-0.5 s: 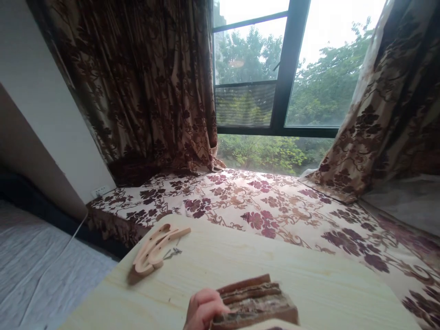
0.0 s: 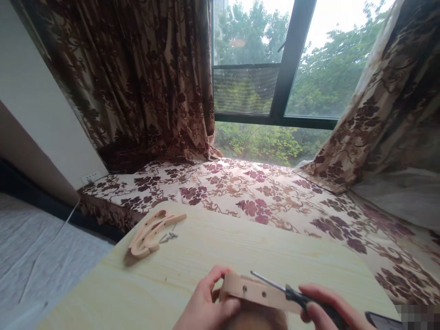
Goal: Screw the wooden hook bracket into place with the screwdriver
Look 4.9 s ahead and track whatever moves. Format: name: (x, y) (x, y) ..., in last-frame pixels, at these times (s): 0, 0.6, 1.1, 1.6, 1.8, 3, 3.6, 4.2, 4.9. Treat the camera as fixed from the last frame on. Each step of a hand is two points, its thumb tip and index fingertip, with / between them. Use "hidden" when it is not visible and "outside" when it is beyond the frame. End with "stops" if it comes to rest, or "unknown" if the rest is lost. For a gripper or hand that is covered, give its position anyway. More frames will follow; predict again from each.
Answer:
black-handled screwdriver: hidden (272, 288) (253, 293) (239, 314) (240, 312) (226, 327) outside (223, 327) (227, 326)
wooden hook bracket: (253, 291) (248, 292) (242, 303) (235, 327) (235, 329) outside outside outside outside
taped brown cardboard block: (256, 318) outside outside outside outside outside outside outside outside
left hand: (243, 306)/(241, 284) (247, 298)/(239, 279) (236, 322)/(236, 298) outside/(225, 301) outside/(214, 297) outside/(226, 323) outside/(226, 327) outside outside/(229, 325)

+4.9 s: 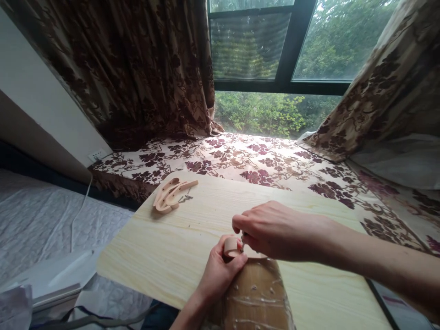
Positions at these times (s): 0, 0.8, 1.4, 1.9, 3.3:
black-handled screwdriver: (244, 239) (247, 241) (248, 241) (251, 237) (253, 236)
right hand: (251, 236)/(250, 239) (248, 240)/(251, 244) (250, 237)/(254, 242) (255, 236)/(257, 243) (258, 237)/(261, 239)

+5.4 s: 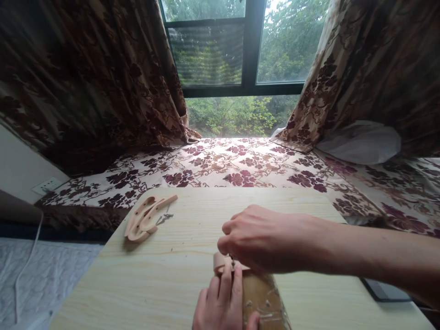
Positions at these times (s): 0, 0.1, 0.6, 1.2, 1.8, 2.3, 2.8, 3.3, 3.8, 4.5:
left hand: (243, 302)/(237, 268) (244, 302)/(238, 268) (239, 304)/(237, 267) (244, 305)/(238, 268) (245, 306)/(238, 269) (250, 306)/(238, 267) stops
right hand: (239, 253)/(241, 261) (242, 256)/(246, 264) (246, 250)/(246, 257) (239, 250)/(241, 256) (235, 249)/(236, 252) (241, 249)/(240, 254) (239, 249)/(242, 254) (240, 249)/(241, 256) (240, 252)/(239, 258) (236, 248)/(238, 253)

